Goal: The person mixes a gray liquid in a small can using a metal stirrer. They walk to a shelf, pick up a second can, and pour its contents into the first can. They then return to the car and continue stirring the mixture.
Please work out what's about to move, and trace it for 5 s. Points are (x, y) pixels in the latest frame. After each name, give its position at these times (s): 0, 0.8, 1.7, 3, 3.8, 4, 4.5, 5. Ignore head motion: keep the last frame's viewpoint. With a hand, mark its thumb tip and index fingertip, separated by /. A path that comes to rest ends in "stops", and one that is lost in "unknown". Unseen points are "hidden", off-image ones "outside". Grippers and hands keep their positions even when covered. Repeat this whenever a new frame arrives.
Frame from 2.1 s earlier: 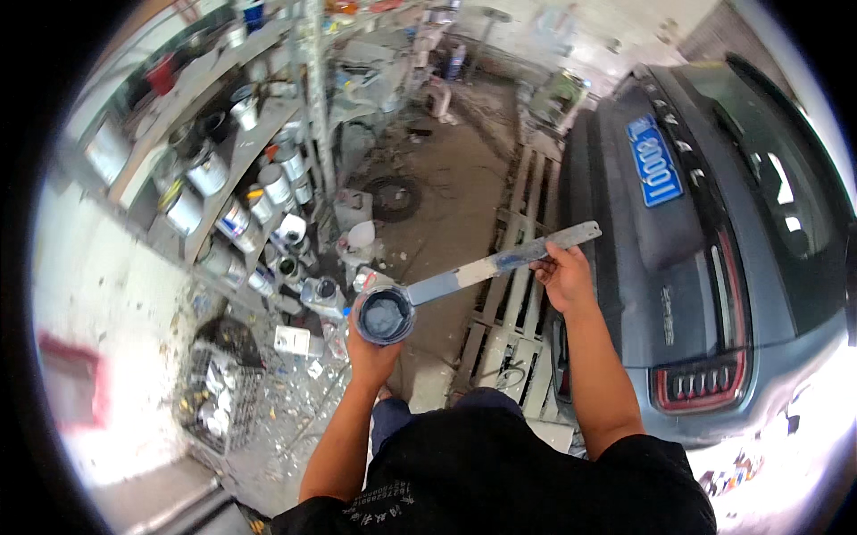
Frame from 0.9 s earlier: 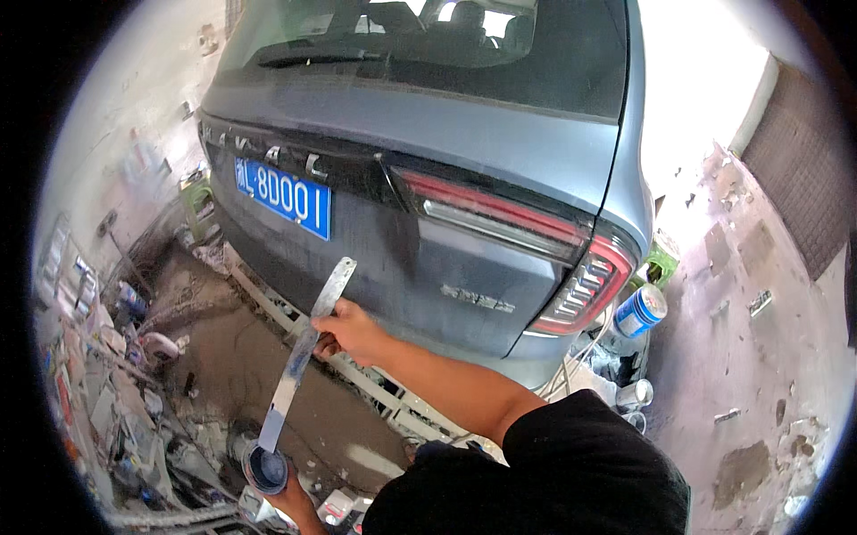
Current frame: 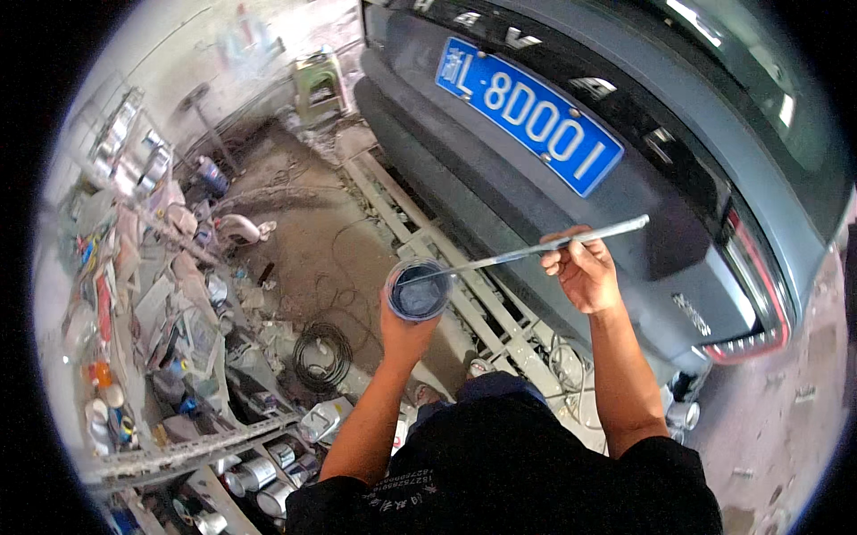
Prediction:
clear plastic paint mixing cup: (418, 290) (266, 297) (226, 201) (230, 97) (269, 56) (277, 52) (297, 53) (315, 78)
flat metal stirring stick: (525, 251) (336, 219) (269, 144) (282, 70) (299, 45) (310, 44) (326, 47) (354, 72)
left hand: (438, 309)/(404, 274) (286, 296)/(249, 292) (241, 197)/(218, 201) (237, 100)/(224, 94) (275, 58)/(266, 55) (281, 54)/(274, 51) (301, 54)/(296, 50) (320, 80)/(315, 75)
right hand: (577, 240)/(566, 235) (360, 182)/(357, 178) (288, 116)/(287, 116) (296, 54)/(298, 53) (313, 34)/(316, 34) (323, 33)/(327, 34) (340, 36)/(342, 37) (365, 64)/(367, 64)

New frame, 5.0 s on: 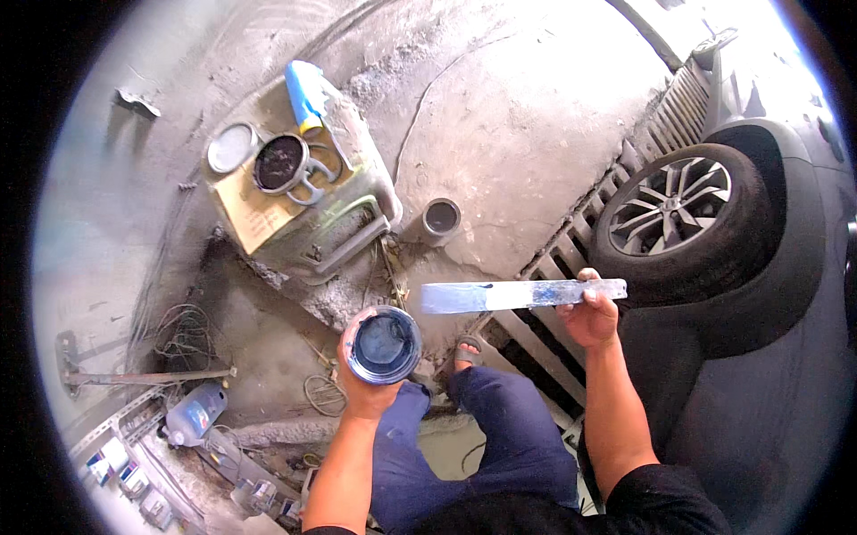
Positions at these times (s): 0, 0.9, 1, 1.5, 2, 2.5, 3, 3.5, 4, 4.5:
clear plastic paint mixing cup: (383, 345) (370, 285) (371, 287) (374, 287) (374, 282) (381, 271) (404, 253) (441, 245) (472, 328) (532, 489)
flat metal stirring stick: (524, 293) (497, 230) (495, 230) (493, 230) (493, 231) (504, 236) (512, 238) (529, 265) (610, 412) outside
left hand: (415, 359)/(367, 317) (392, 298)/(357, 270) (391, 299)/(357, 271) (395, 299)/(361, 272) (395, 294)/(361, 268) (400, 286)/(369, 258) (419, 270)/(394, 242) (456, 260)/(438, 228) (480, 356)/(461, 298) (510, 486)/(520, 465)
right hand: (582, 295)/(575, 276) (503, 234)/(505, 224) (501, 233)/(503, 224) (499, 233)/(501, 224) (512, 237)/(508, 236) (530, 249)/(527, 246) (539, 255)/(535, 251) (547, 276)/(550, 259) (595, 423)/(596, 401) outside

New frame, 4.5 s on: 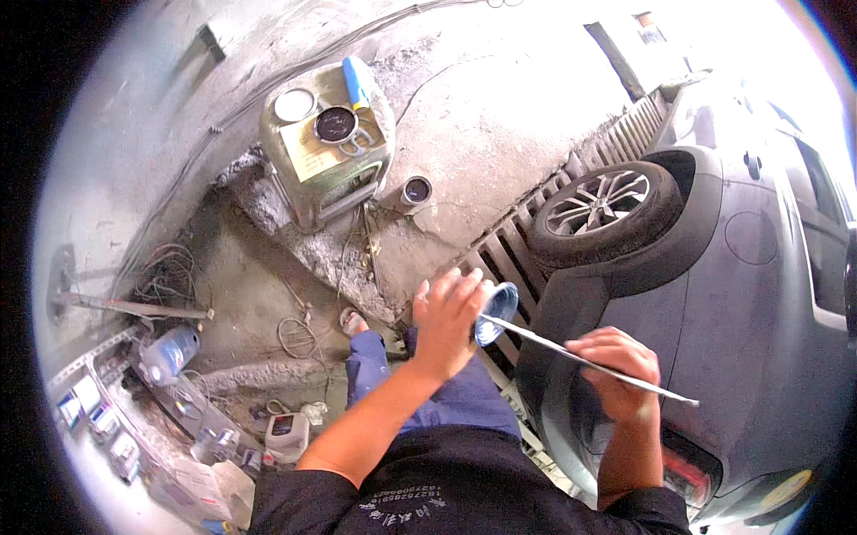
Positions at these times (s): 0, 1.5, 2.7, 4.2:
clear plastic paint mixing cup: (494, 314) (467, 343) (470, 354) (485, 361)
flat metal stirring stick: (585, 361) (551, 481) (571, 480) (665, 416)
left hand: (479, 324)/(489, 285) (463, 378)/(466, 315) (478, 386)/(473, 322) (493, 391)/(488, 327)
right hand: (578, 373)/(583, 354) (552, 492)/(539, 465) (565, 478)/(560, 467) (620, 429)/(627, 421)

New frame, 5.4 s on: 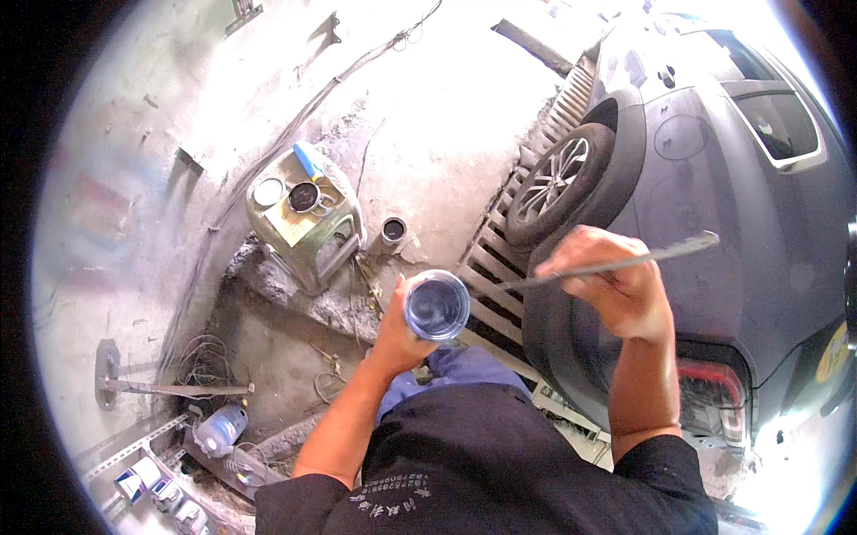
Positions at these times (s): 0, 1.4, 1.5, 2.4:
clear plastic paint mixing cup: (435, 305) (412, 295) stops
flat metal stirring stick: (589, 269) (537, 248) (545, 247) (537, 244)
left hand: (449, 331)/(426, 278) (439, 315)/(388, 267) stops
right hand: (559, 286)/(559, 276) (601, 231)/(594, 237) (607, 229)/(601, 235) (609, 226)/(601, 223)

